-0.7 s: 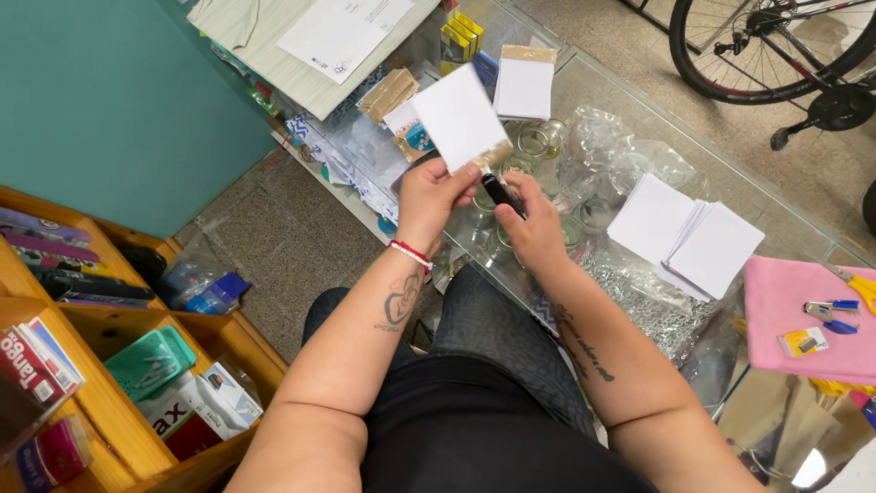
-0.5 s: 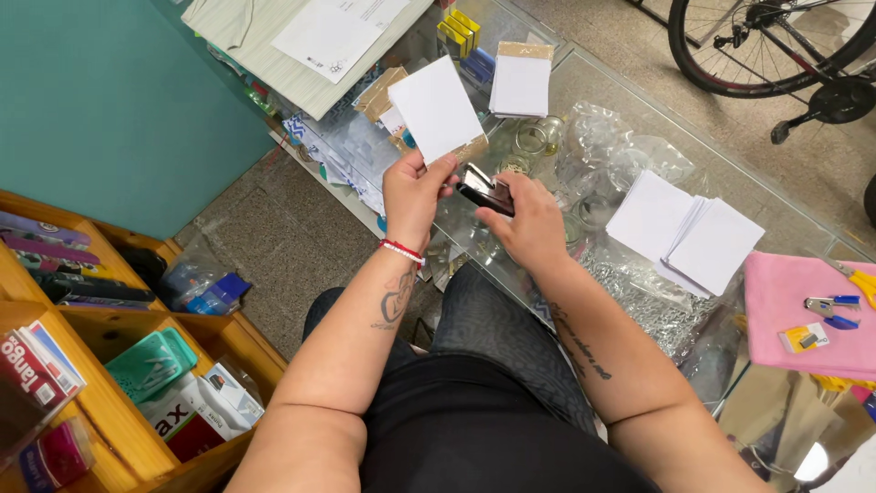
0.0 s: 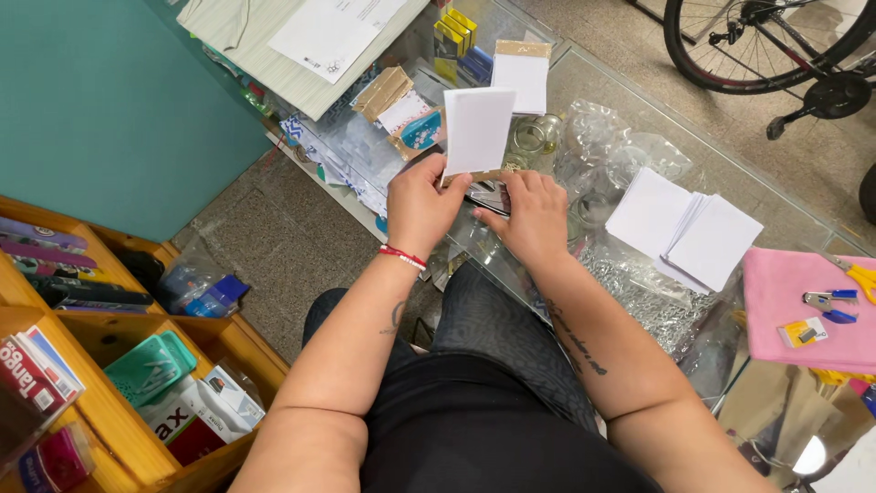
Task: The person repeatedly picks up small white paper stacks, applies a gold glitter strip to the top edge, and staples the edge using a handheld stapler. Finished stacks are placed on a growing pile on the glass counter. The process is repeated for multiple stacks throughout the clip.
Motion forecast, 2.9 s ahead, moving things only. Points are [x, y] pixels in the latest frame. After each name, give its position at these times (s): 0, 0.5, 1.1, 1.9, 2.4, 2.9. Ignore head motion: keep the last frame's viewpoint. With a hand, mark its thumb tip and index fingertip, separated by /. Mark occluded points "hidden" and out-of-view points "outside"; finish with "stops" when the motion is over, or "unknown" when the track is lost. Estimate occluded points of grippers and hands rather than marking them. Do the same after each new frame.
white paper stack with gold strip: [478, 133] [510, 159] [579, 118] [571, 109] stops
left hand: [466, 176]/[457, 176] [468, 175]/[466, 175] [545, 258]/[529, 263] stops
right hand: [478, 217]/[498, 182] [494, 191]/[562, 142] [598, 134]/[593, 135] [587, 136]/[598, 125] [651, 208]/[659, 180] [648, 207]/[658, 182]

